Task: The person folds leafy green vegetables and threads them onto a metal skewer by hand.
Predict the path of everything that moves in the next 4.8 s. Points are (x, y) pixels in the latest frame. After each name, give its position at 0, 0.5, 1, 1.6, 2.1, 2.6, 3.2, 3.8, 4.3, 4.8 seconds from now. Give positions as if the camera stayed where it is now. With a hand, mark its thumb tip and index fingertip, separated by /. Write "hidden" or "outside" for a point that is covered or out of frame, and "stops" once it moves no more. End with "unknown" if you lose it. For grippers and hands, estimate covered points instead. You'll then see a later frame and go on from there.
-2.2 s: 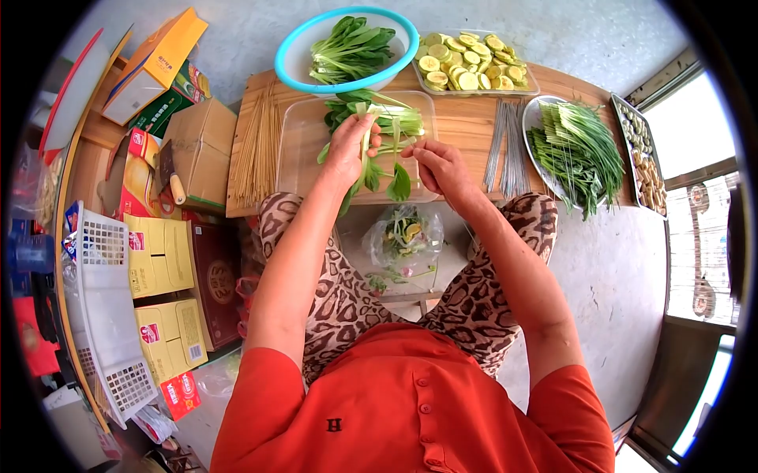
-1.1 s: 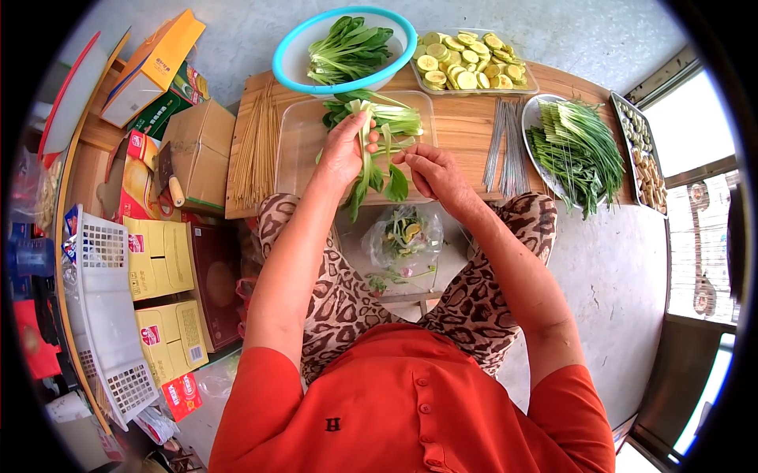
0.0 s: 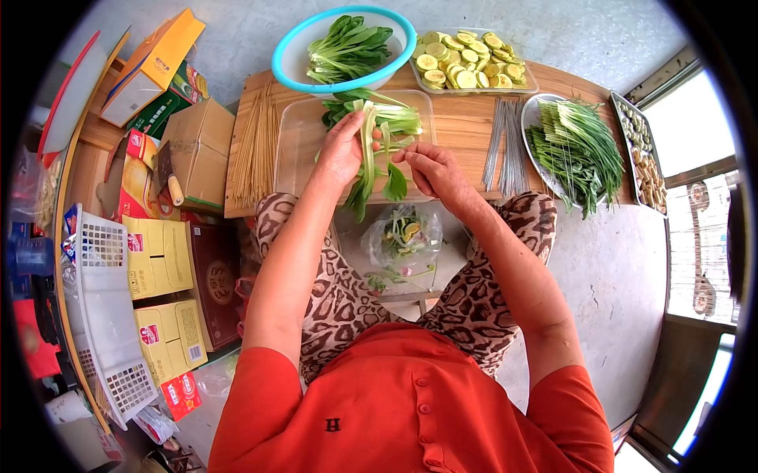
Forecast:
thin metal skewer: (419, 168) (419, 168) (420, 169) (419, 171) (420, 172) (420, 171) (418, 171) (418, 171) (431, 168) (436, 169)
left hand: (358, 112)/(368, 111) (360, 113)/(369, 112) (365, 115)/(372, 113) (366, 118)/(373, 115) (369, 119)/(377, 119) (365, 117)/(375, 118) (366, 115)/(373, 118) (366, 120)/(370, 118) (371, 114)/(391, 117) (387, 126)/(401, 137)

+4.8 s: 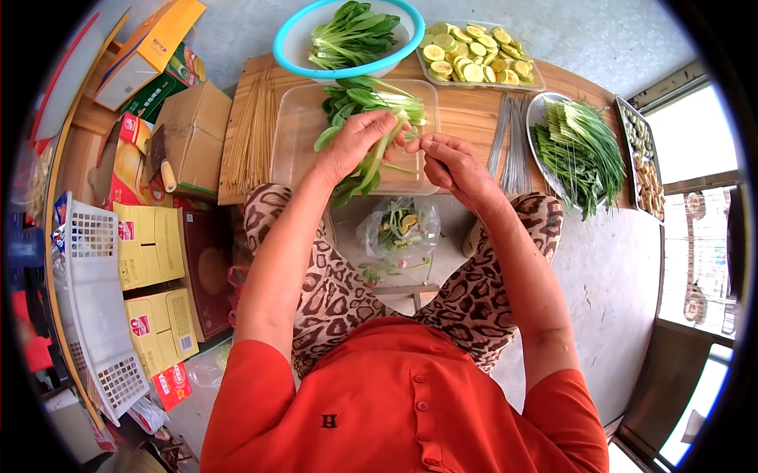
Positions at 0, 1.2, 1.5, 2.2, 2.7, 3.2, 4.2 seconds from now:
thin metal skewer: (442, 163) (527, 167) (526, 167) (516, 155) (460, 163) (441, 159) (436, 161)
bunch of bok choy leaves: (374, 156) (488, 122) (513, 96) (494, 119) (427, 131) (409, 133) (403, 135)
bunch of bok choy leaves: hidden (369, 139) (364, 133) (369, 139) (358, 141) stops
left hand: (394, 115)/(407, 128) (395, 171)/(398, 167) (401, 141)/(403, 133) (386, 103)/(383, 101) (360, 99)/(362, 96) (368, 97)/(368, 95) (362, 98)/(364, 99)
right hand: (427, 141)/(410, 152) (525, 106)/(508, 99) (521, 106)/(505, 102) (508, 111)/(491, 108) (446, 134)/(429, 140) (426, 138)/(411, 144) (420, 140)/(405, 147)

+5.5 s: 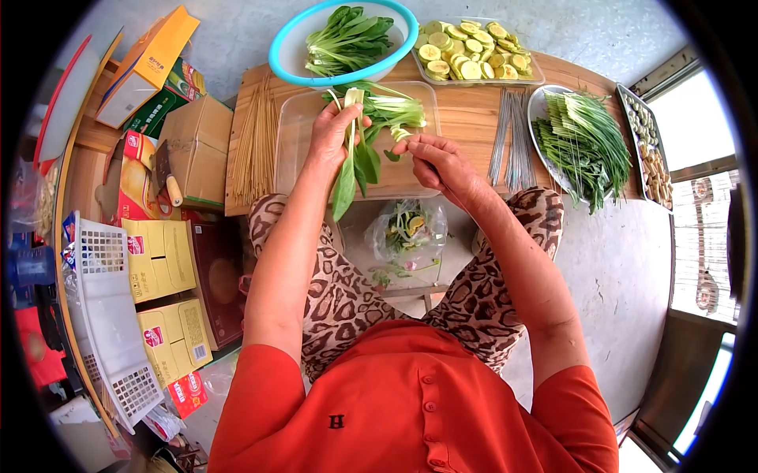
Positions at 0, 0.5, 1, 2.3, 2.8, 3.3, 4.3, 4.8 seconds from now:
bunch of bok choy leaves: (354, 154) (357, 154) (367, 161) (365, 153) (365, 153) (366, 158) (360, 156) (358, 157)
left hand: (359, 106)/(357, 102) (363, 106)/(360, 101) (382, 115)/(381, 111) (364, 114)/(358, 108) (365, 114)/(358, 108) (381, 123)/(376, 118) (363, 112)/(359, 110) unknown

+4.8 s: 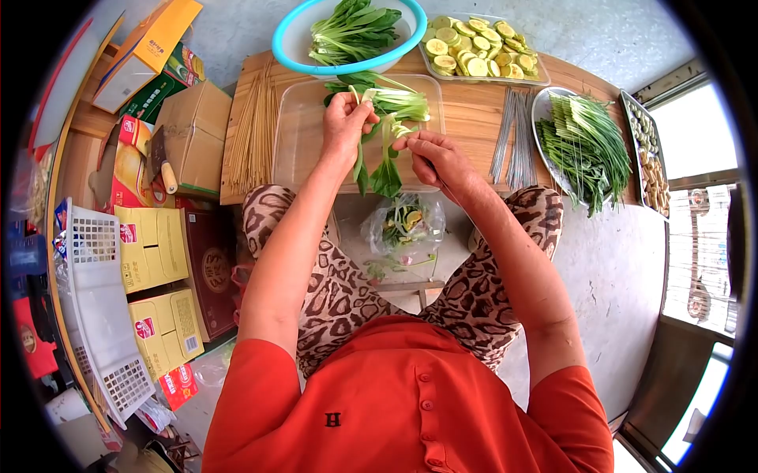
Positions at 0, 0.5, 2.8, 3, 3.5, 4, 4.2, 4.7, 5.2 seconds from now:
thin metal skewer: (431, 166) (430, 166) (426, 162) (424, 162) (425, 158) (451, 169) (452, 171) (462, 172) (482, 183)
bunch of bok choy leaves: (398, 140) (396, 140) (397, 136) (395, 136) (395, 130) (403, 125) (405, 125) (403, 153) (426, 166)
bunch of bok choy leaves: (362, 148) (360, 149) (388, 153) (387, 153) (390, 149) (374, 144) (372, 145) (390, 154) (414, 165)
right hand: (411, 142)/(398, 151) (411, 142)/(398, 151) (408, 139)/(393, 147) (406, 139)/(393, 146) (408, 129)/(392, 138) (424, 128)/(407, 140) (426, 131)/(411, 144) (437, 133)/(422, 147) (460, 144)/(444, 159)

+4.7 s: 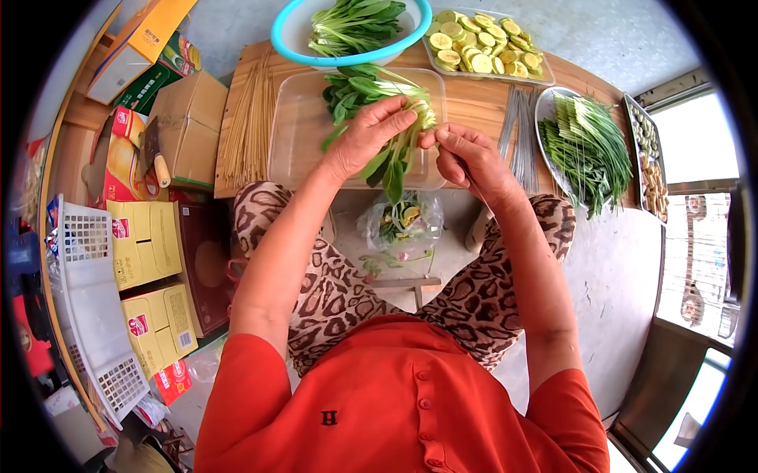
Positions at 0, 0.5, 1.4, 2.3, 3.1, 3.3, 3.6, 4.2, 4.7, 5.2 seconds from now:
thin metal skewer: (467, 173) (488, 185) (546, 169) (543, 175) (475, 237) (457, 231) (448, 225) (447, 226) (446, 227) (448, 217)
bunch of bok choy leaves: (406, 150) (430, 165) (511, 142) (508, 147) (444, 217) (427, 216) (419, 211) stops
bunch of bok choy leaves: (392, 151) (418, 164) (500, 138) (497, 143) (436, 216) (421, 215) (413, 210) stops
small bunch of bok choy leaves: hidden hidden (374, 115) (366, 97) (374, 178) (375, 176) (379, 169) (376, 169) (376, 161) (368, 170)
left hand: (412, 114)/(424, 111) (440, 120)/(447, 123) (408, 87)/(408, 81) (384, 66)/(382, 66) (385, 131)/(385, 128) stops
right hand: (443, 132)/(426, 145) (467, 144)/(449, 159) (544, 130)/(528, 129) (541, 134)/(525, 134) (466, 204)/(448, 213) (447, 200)/(429, 209) (437, 194)/(418, 204) unknown

